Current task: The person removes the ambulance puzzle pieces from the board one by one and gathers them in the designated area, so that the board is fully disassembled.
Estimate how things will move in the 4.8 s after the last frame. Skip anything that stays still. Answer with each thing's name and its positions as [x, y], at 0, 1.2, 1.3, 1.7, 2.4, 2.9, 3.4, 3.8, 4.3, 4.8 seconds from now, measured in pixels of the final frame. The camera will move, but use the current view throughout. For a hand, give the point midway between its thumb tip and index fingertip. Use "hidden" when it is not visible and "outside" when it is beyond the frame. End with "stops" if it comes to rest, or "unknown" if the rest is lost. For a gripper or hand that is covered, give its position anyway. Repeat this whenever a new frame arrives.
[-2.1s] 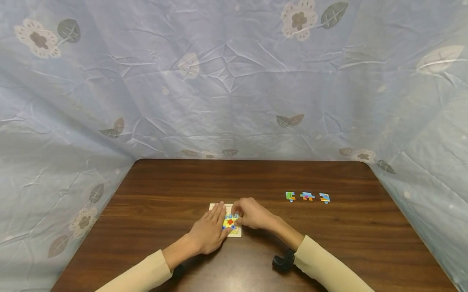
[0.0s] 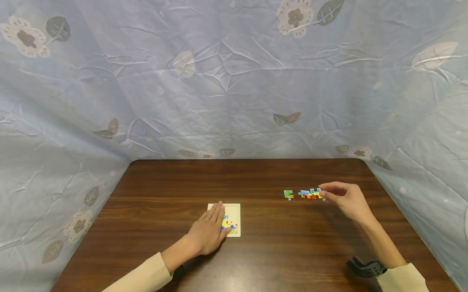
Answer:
puzzle piece with red cross: [314, 194] [326, 207] stops
right hand: [317, 190] [329, 204] [329, 205] [328, 204] [316, 189] [265, 195] [238, 205] [229, 210] [225, 216] [224, 218]

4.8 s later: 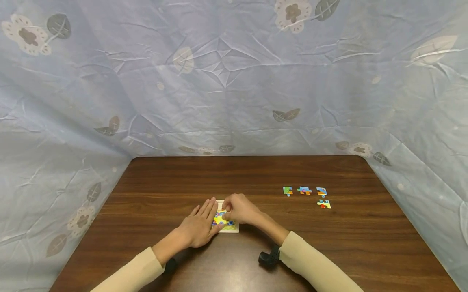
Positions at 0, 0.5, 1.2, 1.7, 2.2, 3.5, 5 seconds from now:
yellow puzzle piece with blue window: [222, 217] [221, 217] [221, 216] [223, 214] [237, 203] [295, 195] [307, 203]
right hand: [223, 214] [223, 213] [225, 210] [225, 210] [239, 199] [297, 192] [309, 199]

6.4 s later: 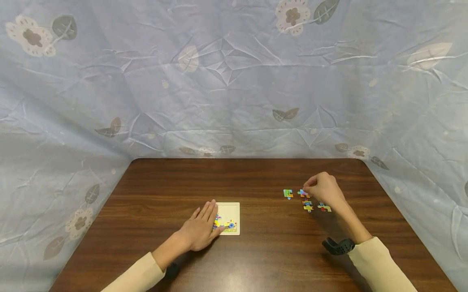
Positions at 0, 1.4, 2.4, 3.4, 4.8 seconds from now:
blue and yellow windshield puzzle piece: hidden [211, 208] [211, 208] [211, 207] [229, 192]
left hand: [221, 215] [211, 204] unknown
right hand: [302, 189] [216, 203] [215, 207] [215, 206] [231, 190]

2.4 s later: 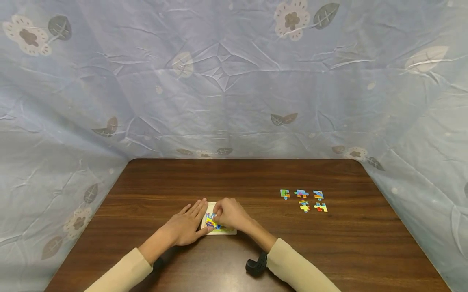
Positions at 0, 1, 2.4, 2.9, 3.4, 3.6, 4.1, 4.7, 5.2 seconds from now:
blue and yellow windshield puzzle piece: [211, 218] [211, 217] [229, 202] [257, 192] [279, 196] [285, 199] [287, 202] stops
right hand: [214, 217] [214, 216] [232, 200] [259, 190] [282, 194] [288, 196] [290, 200] stops

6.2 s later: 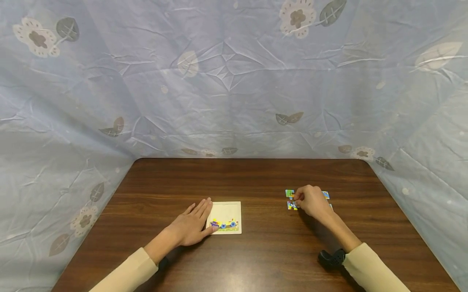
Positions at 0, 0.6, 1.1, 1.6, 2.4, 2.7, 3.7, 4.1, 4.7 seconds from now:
corner puzzle piece with blue wheel: [233, 226] [233, 226] [233, 226] [233, 226] [233, 226] [233, 227] [233, 227] [234, 221] [266, 204]
right hand: [295, 202] [273, 193] [245, 214] [231, 221] [231, 225] [232, 225] [234, 223] [236, 217] [266, 202]

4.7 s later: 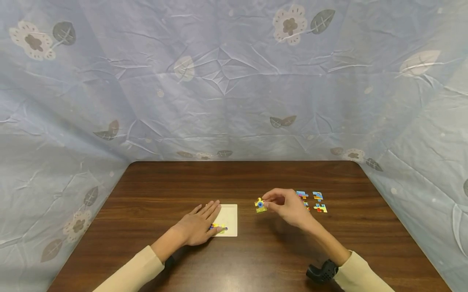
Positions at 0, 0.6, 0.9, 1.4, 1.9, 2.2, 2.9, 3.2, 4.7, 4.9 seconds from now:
corner puzzle piece with blue wheel: [261, 205] [300, 201] [313, 207] [325, 219] stops
right hand: [261, 203] [302, 200] [314, 204] [327, 217] [329, 218] [328, 218] [329, 215] [314, 198] [224, 225] [223, 226]

